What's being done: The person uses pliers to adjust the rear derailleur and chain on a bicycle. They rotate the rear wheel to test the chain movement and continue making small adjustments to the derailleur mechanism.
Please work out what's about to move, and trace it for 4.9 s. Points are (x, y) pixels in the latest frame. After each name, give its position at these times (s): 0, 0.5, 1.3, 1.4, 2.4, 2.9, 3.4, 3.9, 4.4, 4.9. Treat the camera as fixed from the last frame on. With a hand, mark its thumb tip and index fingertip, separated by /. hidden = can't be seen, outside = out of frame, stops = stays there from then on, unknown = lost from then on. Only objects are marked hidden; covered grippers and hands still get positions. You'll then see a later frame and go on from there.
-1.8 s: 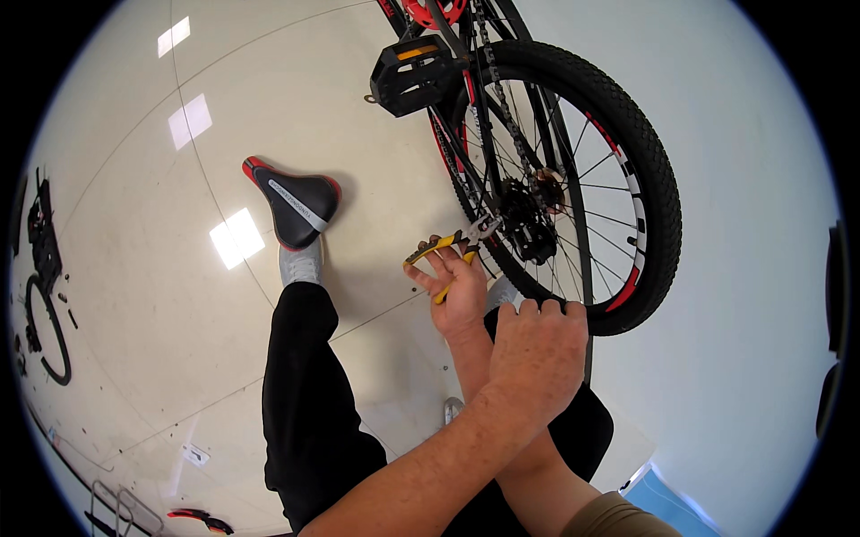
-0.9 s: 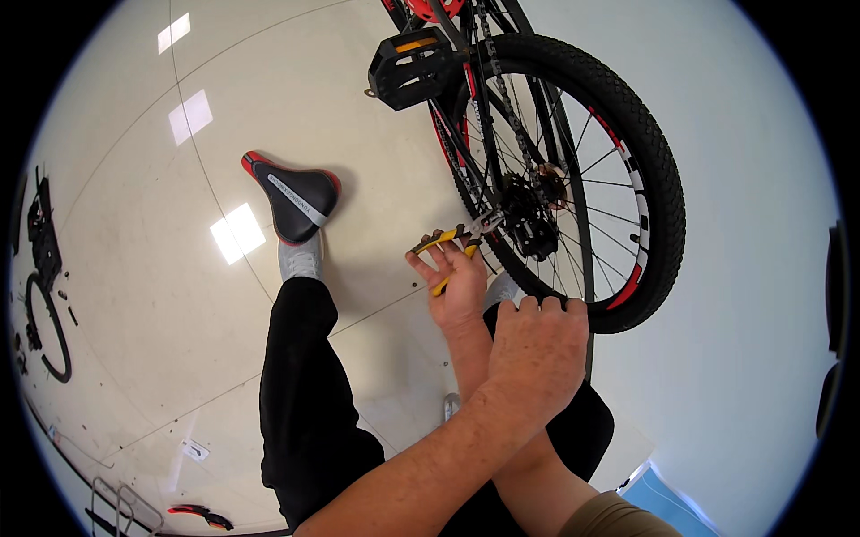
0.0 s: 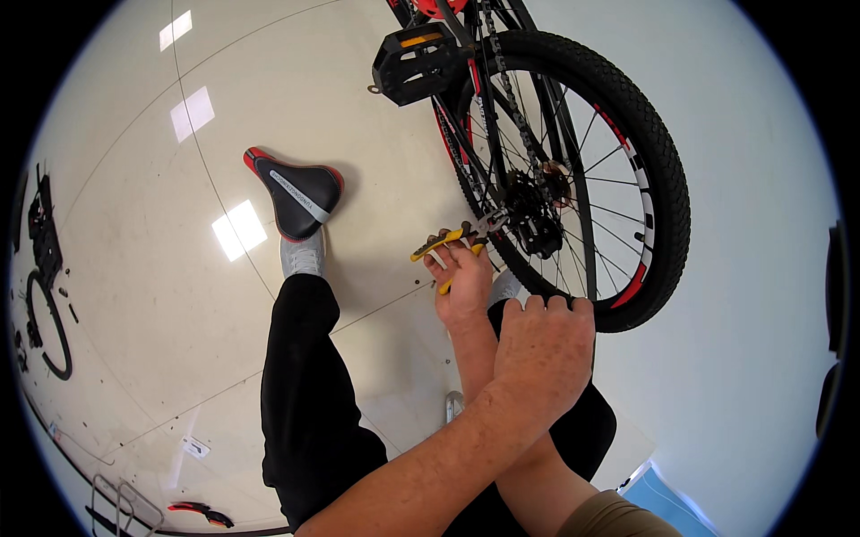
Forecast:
right hand: (453, 249)/(458, 229) (452, 247)/(456, 228) (446, 257)/(456, 224) (447, 257)/(457, 223) (447, 269)/(458, 234) (458, 262)/(466, 222) (450, 258)/(458, 240) stops

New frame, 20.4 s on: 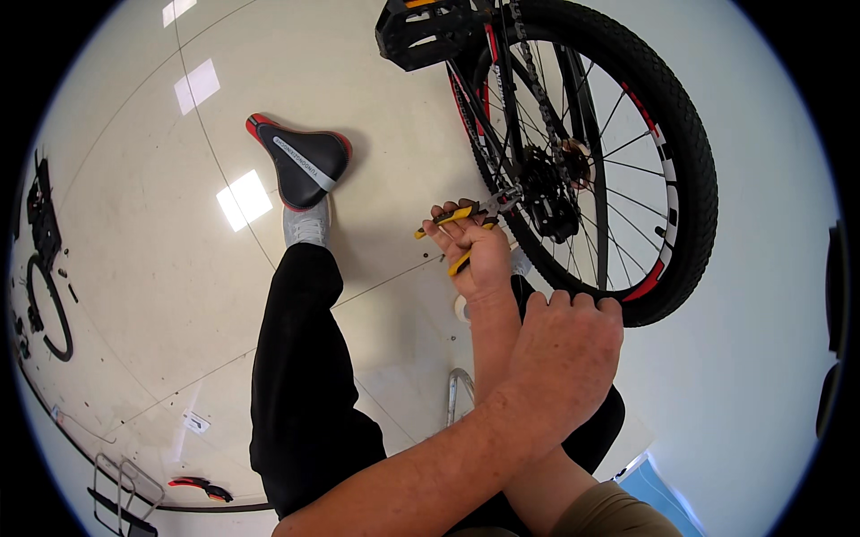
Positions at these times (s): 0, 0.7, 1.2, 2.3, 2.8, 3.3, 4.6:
right hand: (455, 234)/(459, 206) (458, 235)/(460, 199) (471, 232)/(476, 194) (480, 235)/(489, 194) (461, 227)/(464, 207) stops

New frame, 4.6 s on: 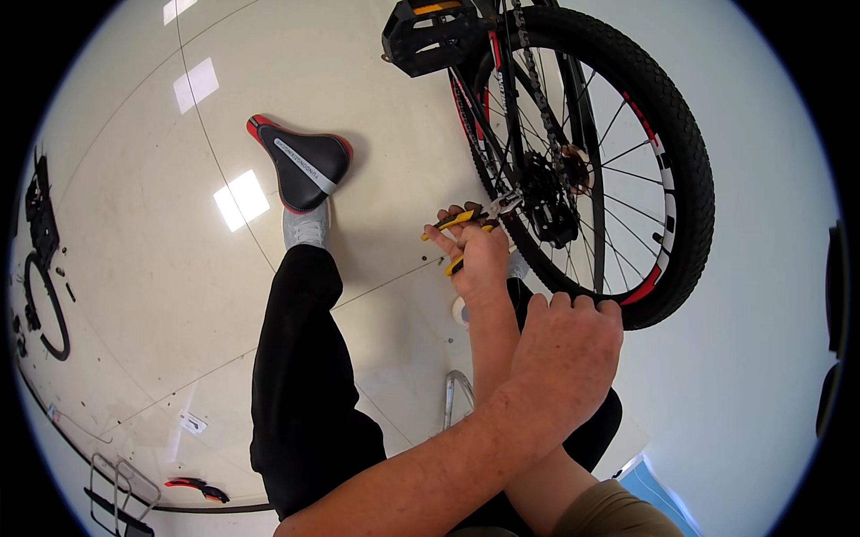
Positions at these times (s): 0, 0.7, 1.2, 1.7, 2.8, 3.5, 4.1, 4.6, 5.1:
right hand: (459, 233)/(460, 209) (459, 230)/(462, 203) (474, 232)/(482, 193) (461, 238)/(463, 206) (460, 232)/(463, 201) (461, 234)/(465, 206) (462, 233)/(463, 205) (461, 229)/(470, 193) (463, 232)/(468, 203)

